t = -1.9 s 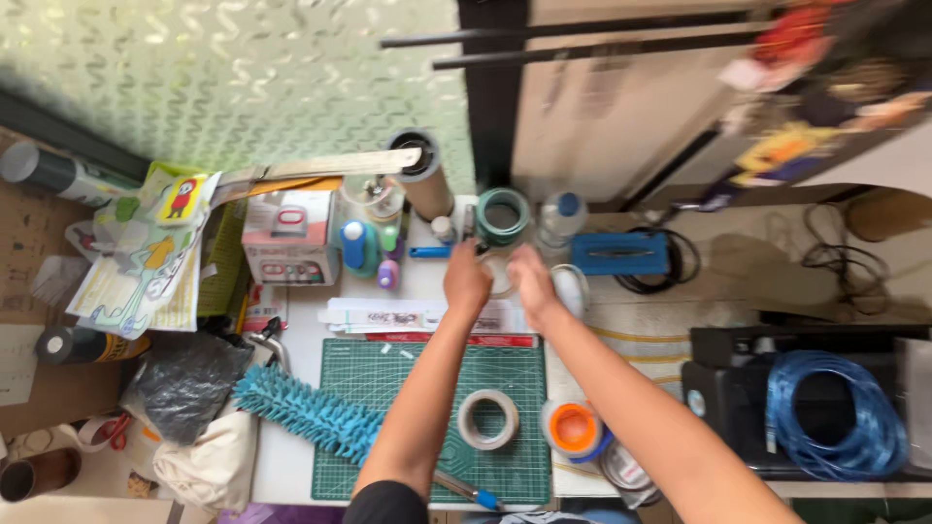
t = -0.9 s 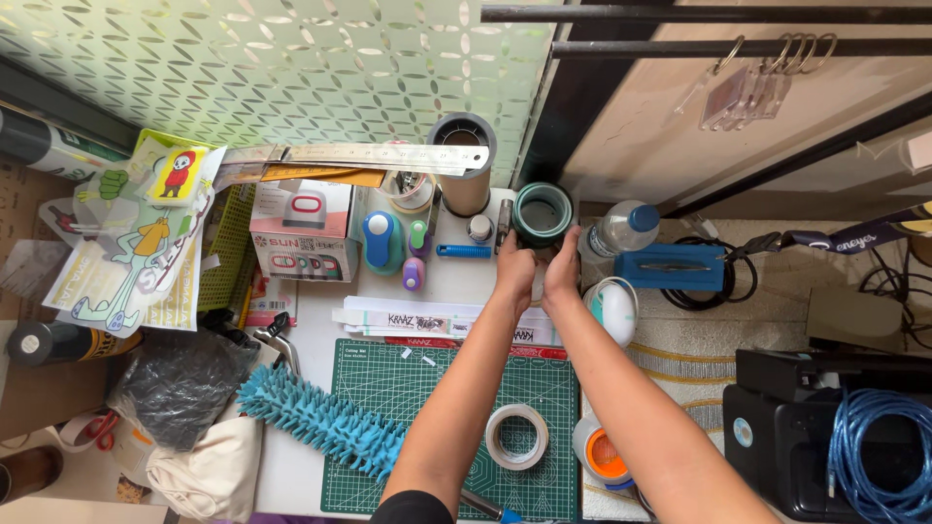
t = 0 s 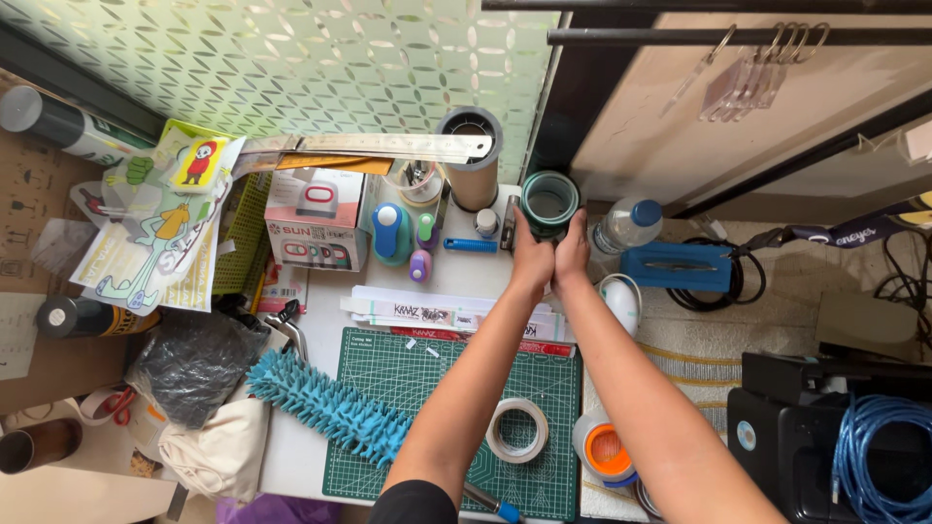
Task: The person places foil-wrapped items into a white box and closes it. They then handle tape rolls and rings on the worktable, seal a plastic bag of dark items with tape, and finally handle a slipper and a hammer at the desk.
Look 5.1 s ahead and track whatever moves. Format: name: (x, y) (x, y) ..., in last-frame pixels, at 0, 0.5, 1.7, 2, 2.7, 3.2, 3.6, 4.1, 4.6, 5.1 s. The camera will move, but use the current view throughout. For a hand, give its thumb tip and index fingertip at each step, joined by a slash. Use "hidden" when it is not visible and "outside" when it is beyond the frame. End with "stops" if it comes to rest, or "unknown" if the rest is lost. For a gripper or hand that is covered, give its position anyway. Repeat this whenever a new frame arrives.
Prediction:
blue microfiber duster: (354, 421) (354, 421) (392, 421) (412, 450) outside (492, 500) outside outside (716, 459) (533, 392)
small black clip: hidden (520, 256) (520, 256) (520, 256) (520, 256) (520, 256) (520, 256) (532, 257) (452, 325) hidden
left hand: (549, 235)/(515, 196) (499, 273)/(500, 256) (491, 474)/(498, 466) (517, 516)/(537, 492) outside outside (502, 272)/(502, 263) (528, 256)/(535, 250) (452, 329)/(466, 325) (307, 384)/(312, 370)
right hand: (587, 199)/(564, 190) (566, 252)/(554, 254) (556, 507)/(558, 482) (567, 521)/(562, 497) outside outside outside outside outside outside

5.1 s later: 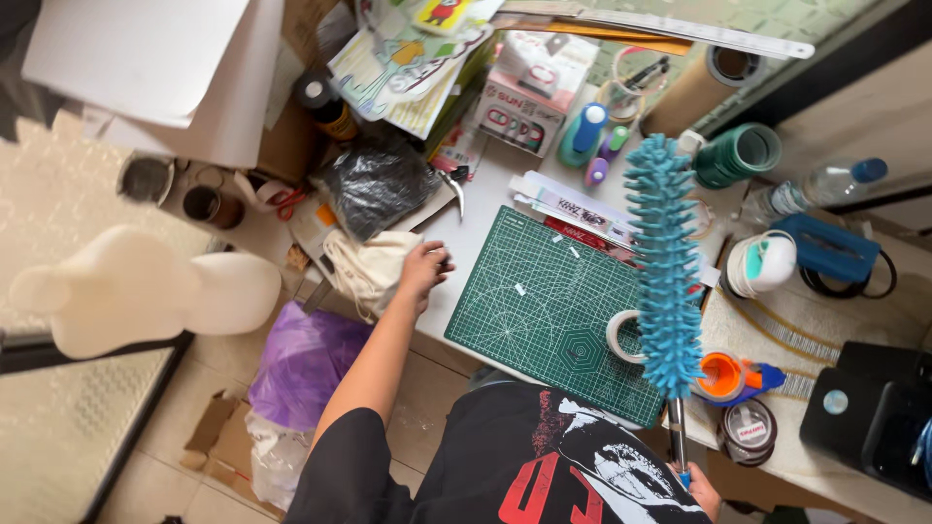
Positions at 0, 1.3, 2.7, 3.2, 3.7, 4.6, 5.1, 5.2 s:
blue microfiber duster: (668, 309) (697, 329) (560, 280) (535, 259) (540, 265) (539, 250) stops
clear plastic bag of black items: (376, 185) (365, 182) (356, 180) (362, 178) (459, 252) (503, 281) (498, 282) (490, 284)
left hand: (446, 246)/(448, 238) (425, 162)/(424, 169) (409, 177)/(413, 180) (351, 162)/(344, 160) (453, 242)/(453, 239) (498, 268)/(503, 248) (467, 239)/(470, 228) (458, 247)/(465, 236)
right hand: (662, 450)/(667, 450) (675, 476)/(679, 478) (612, 417)/(618, 422) (583, 373)/(597, 364) (535, 310)/(547, 304) (537, 260)/(541, 257) (549, 308)/(554, 301) (539, 300)/(549, 303)

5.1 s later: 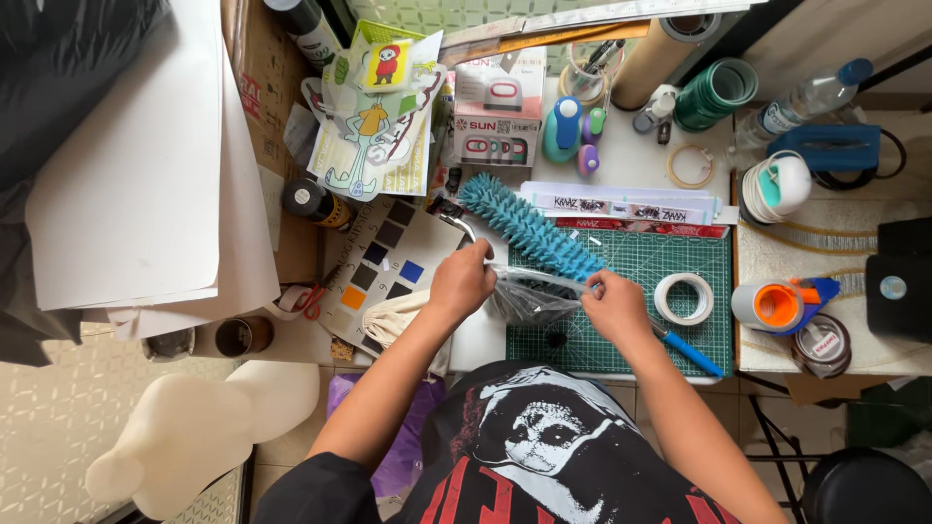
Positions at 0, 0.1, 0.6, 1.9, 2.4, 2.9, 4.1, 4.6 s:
left hand: (490, 269)/(489, 257) (482, 278)/(484, 264) (450, 175)/(448, 170) (525, 289)/(521, 286) (433, 230)/(436, 223) (445, 230)/(452, 219) (421, 190)/(386, 174) (473, 256)/(453, 240)
right hand: (588, 298)/(589, 290) (575, 294)/(585, 293) (566, 317)/(591, 328) (568, 307)/(569, 307) (574, 306)/(574, 307) (579, 309)/(581, 310) (580, 318)/(581, 318) (579, 320)/(581, 320)

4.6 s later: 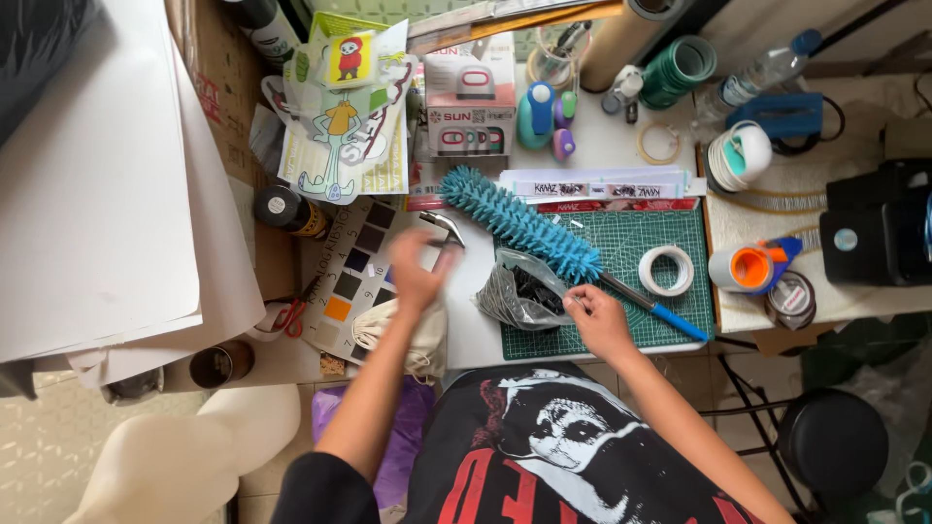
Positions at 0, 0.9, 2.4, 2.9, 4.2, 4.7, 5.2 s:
clear plastic bag of black items: (521, 293) (528, 285) (560, 289) stops
color swatch catalog card: (367, 274) (367, 274) (367, 274) (367, 274) (367, 274) (367, 274) (416, 275)
left hand: (457, 249)/(434, 234) (533, 349)/(546, 340) (375, 206)/(376, 195) (382, 213)/(391, 196) (373, 190)/(364, 168) (396, 208)/(398, 201) (471, 257)/(472, 242)
right hand: (567, 301)/(568, 301) (570, 291)/(570, 291) (599, 296)/(599, 295) (600, 295)/(598, 294) (611, 272)/(611, 270) (614, 275)/(614, 272) (610, 283)/(609, 284)

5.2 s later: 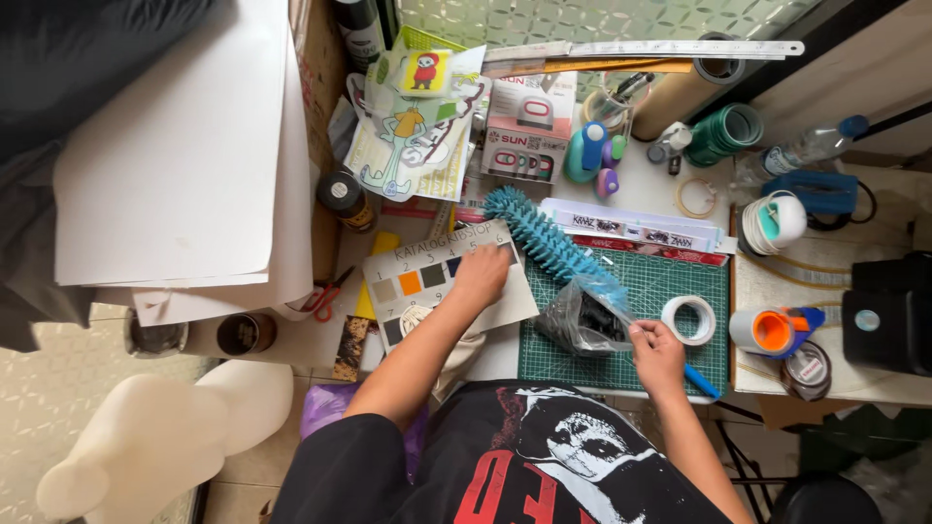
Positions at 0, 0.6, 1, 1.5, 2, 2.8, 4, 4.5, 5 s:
clear plastic bag of black items: (585, 319) (581, 318) (579, 320) (590, 348) (673, 407) (641, 523) outside outside outside
color swatch catalog card: (444, 284) (424, 178) (434, 277) (442, 274) stops
left hand: (498, 277)/(501, 262) (381, 267)/(379, 254) (461, 333)/(454, 292) (552, 310)/(549, 313) (620, 391)/(612, 386) outside outside outside outside
right hand: (631, 325)/(629, 325) (625, 325)/(625, 324) (625, 331)/(625, 328) (640, 371)/(647, 359) (726, 439)/(725, 422) outside outside outside outside

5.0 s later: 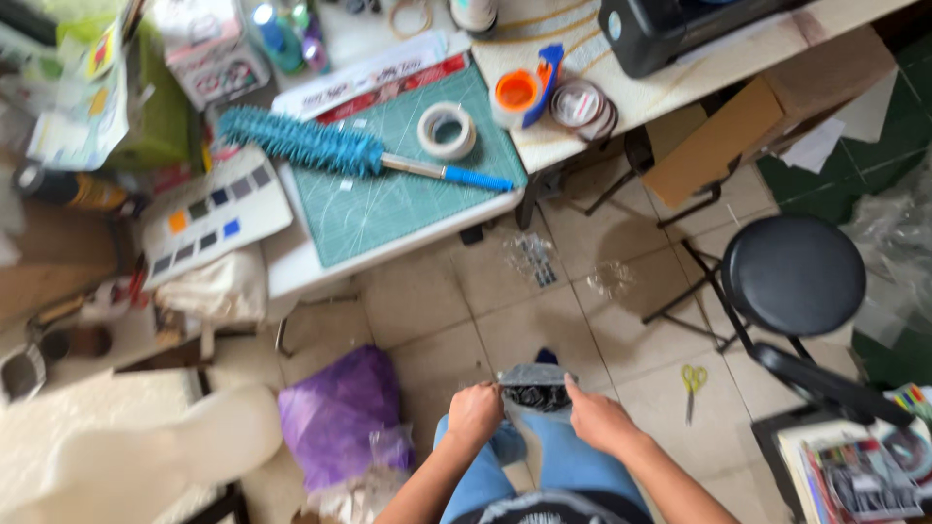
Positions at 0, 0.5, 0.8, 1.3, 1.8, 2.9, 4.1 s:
clear plastic bag of black items: (536, 390) (540, 312) (542, 288) (543, 314) (533, 332) (559, 283) (370, 193)
left hand: (495, 397)/(498, 396) (511, 317)/(515, 313) (516, 283)/(515, 282) (479, 204)/(481, 195) (491, 195)/(493, 188) (535, 302)/(523, 288) (335, 223)/(330, 222)
right hand: (577, 411)/(572, 374) (562, 318)/(558, 302) (562, 298)/(560, 280) (565, 323)/(562, 306) (537, 349)/(535, 344) (592, 295)/(575, 280) (404, 206)/(420, 153)

